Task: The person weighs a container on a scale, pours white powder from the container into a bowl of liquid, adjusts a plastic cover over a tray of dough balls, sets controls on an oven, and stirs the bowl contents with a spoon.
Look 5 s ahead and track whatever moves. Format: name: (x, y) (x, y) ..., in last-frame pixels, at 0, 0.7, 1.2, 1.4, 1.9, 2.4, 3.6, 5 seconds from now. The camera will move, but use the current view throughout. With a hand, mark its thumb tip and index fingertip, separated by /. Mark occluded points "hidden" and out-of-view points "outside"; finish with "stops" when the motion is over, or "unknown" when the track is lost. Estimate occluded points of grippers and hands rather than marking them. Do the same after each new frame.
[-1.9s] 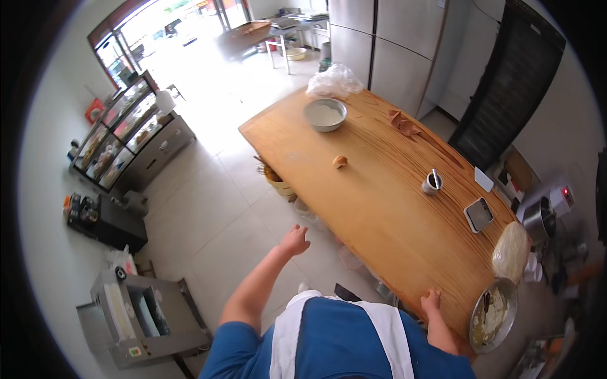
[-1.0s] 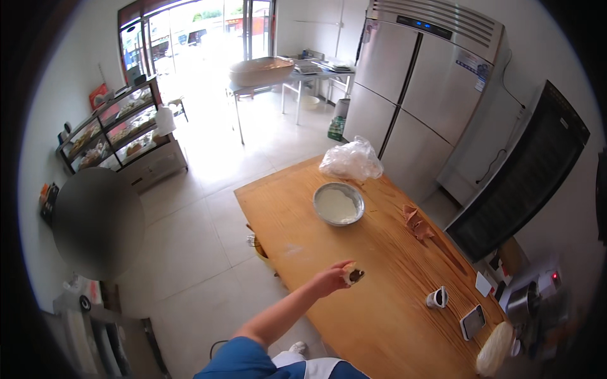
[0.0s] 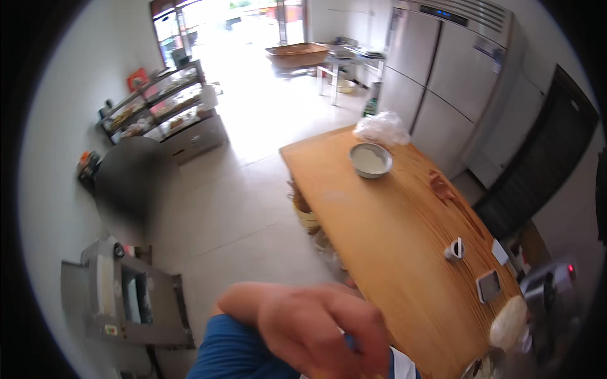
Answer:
small filled bun: hidden (340, 233) (360, 230) (360, 230) (360, 230) (360, 230) (360, 230) hidden
small digital kitchen scale: (488, 286) (488, 286) (488, 286) (488, 286) (488, 286) (487, 284) (439, 329) hidden
left hand: (324, 372)/(336, 372) (338, 228)/(338, 227) (345, 218)/(345, 222) (363, 236)/(355, 229) (457, 287)/(457, 269) (483, 299)/(490, 273) (399, 365)/(419, 358) outside
right hand: (395, 367)/(396, 365) outside outside outside outside outside outside outside

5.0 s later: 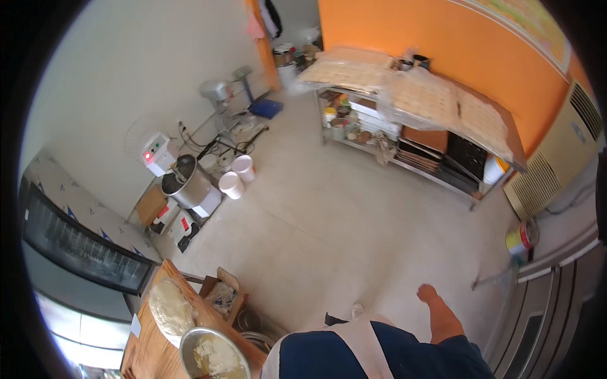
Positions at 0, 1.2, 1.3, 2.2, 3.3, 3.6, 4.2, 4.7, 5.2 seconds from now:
round metal container of white powder: hidden hidden hidden hidden (347, 128) (351, 135) (305, 103) (259, 77) (243, 81)
round metal lid: hidden hidden hidden hidden (349, 128) (352, 135) (305, 103) (259, 77) (243, 81)
left hand: (259, 345)/(247, 335) (237, 195)/(236, 197) (234, 192)/(232, 196) (257, 103)/(257, 105) (264, 107)/(265, 108) (268, 107)/(269, 108) (287, 94)/(287, 95) (255, 82)/(254, 84) (242, 81)/(241, 84)
right hand: (415, 294)/(418, 295) (327, 149)/(328, 151) (314, 137)/(315, 137) (292, 106)/(293, 108) (343, 129)/(340, 129) (345, 137)/(345, 137) (307, 103)/(307, 105) (265, 72)/(266, 73) (257, 73)/(257, 73)

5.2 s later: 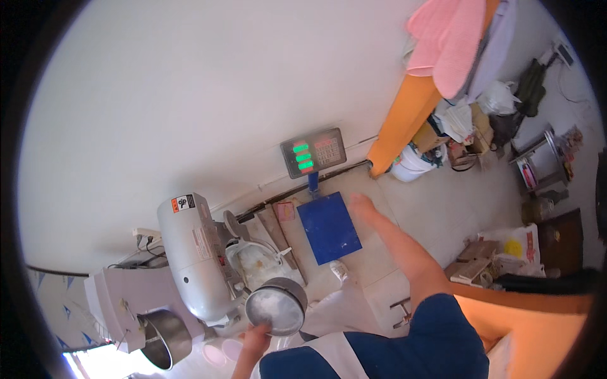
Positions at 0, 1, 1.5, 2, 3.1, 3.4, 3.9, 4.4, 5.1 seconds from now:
round metal container of white powder: (278, 303) (300, 324) outside outside outside outside outside hidden hidden
round metal lid: (274, 311) (300, 329) outside outside outside outside hidden hidden hidden
left hand: (268, 328)/(266, 312) (302, 344)/(299, 337) outside outside outside outside outside unknown
right hand: (350, 206)/(350, 200) (345, 167)/(352, 165) (346, 269)/(346, 264) (266, 329)/(264, 322) outside outside outside unknown

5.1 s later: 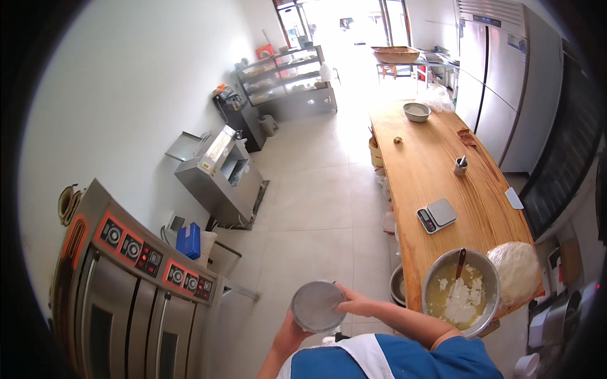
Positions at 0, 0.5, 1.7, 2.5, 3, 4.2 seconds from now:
round metal container of white powder: (319, 306) (349, 246) (390, 173) (393, 168) (396, 174) (403, 175)
round metal lid: (318, 307) (344, 236) (410, 174) (444, 208) stops
small metal spoon: hidden hidden (393, 175) (394, 171) (395, 176) (404, 179)
left hand: (292, 312)/(306, 302) (324, 235)/(333, 234) (377, 168)/(381, 166) (383, 162)/(389, 164) (384, 169)/(391, 169) (391, 170)/(396, 161)
right hand: (337, 308)/(330, 288) (361, 256)/(359, 241) (416, 205)/(421, 203) (443, 231)/(451, 236) (421, 243)/(430, 233) (407, 190)/(416, 190)

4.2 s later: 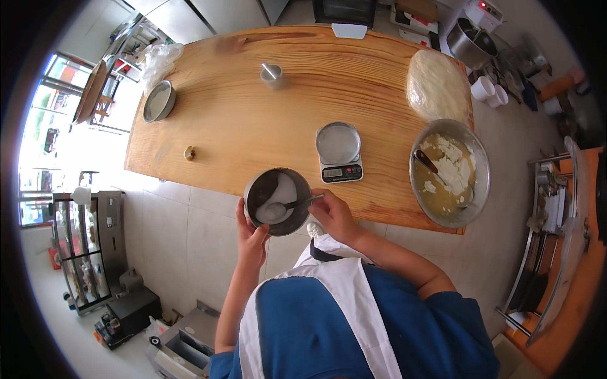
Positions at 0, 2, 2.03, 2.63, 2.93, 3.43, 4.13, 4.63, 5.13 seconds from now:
round metal container of white powder: (278, 201) (299, 172) (299, 171) (277, 187) (277, 188) (287, 184) (290, 192) (285, 193) (284, 198)
small metal spoon: (288, 206) (316, 176) (317, 172) (350, 137) (340, 154) (301, 185) (306, 194) (349, 138) (307, 184)
left hand: (268, 225)/(244, 199) (286, 194)/(274, 175) (286, 193)/(274, 175) (265, 208)/(256, 196) (270, 210)/(254, 195) (280, 206)/(253, 181) (276, 211)/(266, 193) (272, 214)/(262, 197) (273, 217)/(256, 201)
right hand: (311, 209)/(313, 192) (354, 162)/(343, 168) (357, 159)/(346, 165) (364, 147)/(361, 141) (357, 173)/(351, 162) (318, 179)/(317, 179) (341, 184)/(332, 189) (370, 146)/(364, 143) (341, 201)/(336, 190)

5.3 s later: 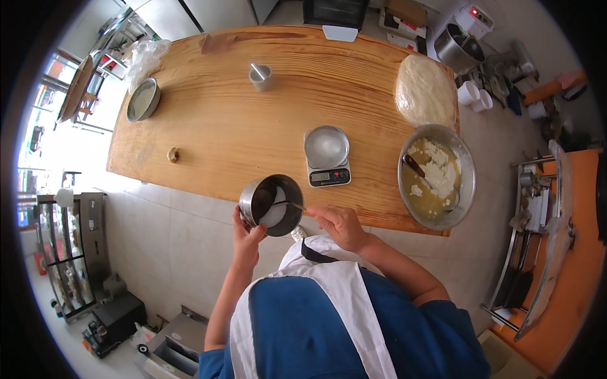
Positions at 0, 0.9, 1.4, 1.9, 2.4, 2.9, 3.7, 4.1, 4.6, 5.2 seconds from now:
round metal container of white powder: (272, 205) (276, 203) (270, 201) (264, 206) (267, 205) (275, 207) (277, 205) (279, 203) (279, 203) (285, 206)
small metal spoon: (287, 203) (293, 206) (321, 172) (347, 140) (348, 143) (294, 211) (293, 208) (297, 208) (324, 174) (298, 202)
left hand: (264, 225)/(242, 205) (267, 225)/(243, 200) (261, 221)/(241, 204) (255, 226)/(236, 210) (256, 226)/(238, 211) (263, 225)/(244, 208) (268, 223)/(245, 203) (269, 220)/(250, 201) (271, 220)/(252, 204) (273, 225)/(271, 213)
right hand: (317, 220)/(312, 211) (316, 198)/(312, 199) (362, 168)/(352, 170) (371, 148)/(365, 145) (376, 156)/(368, 153) (319, 218)/(315, 214) (315, 210)/(311, 207) (320, 205)/(316, 204) (358, 178)/(348, 176) (323, 204)/(317, 199)

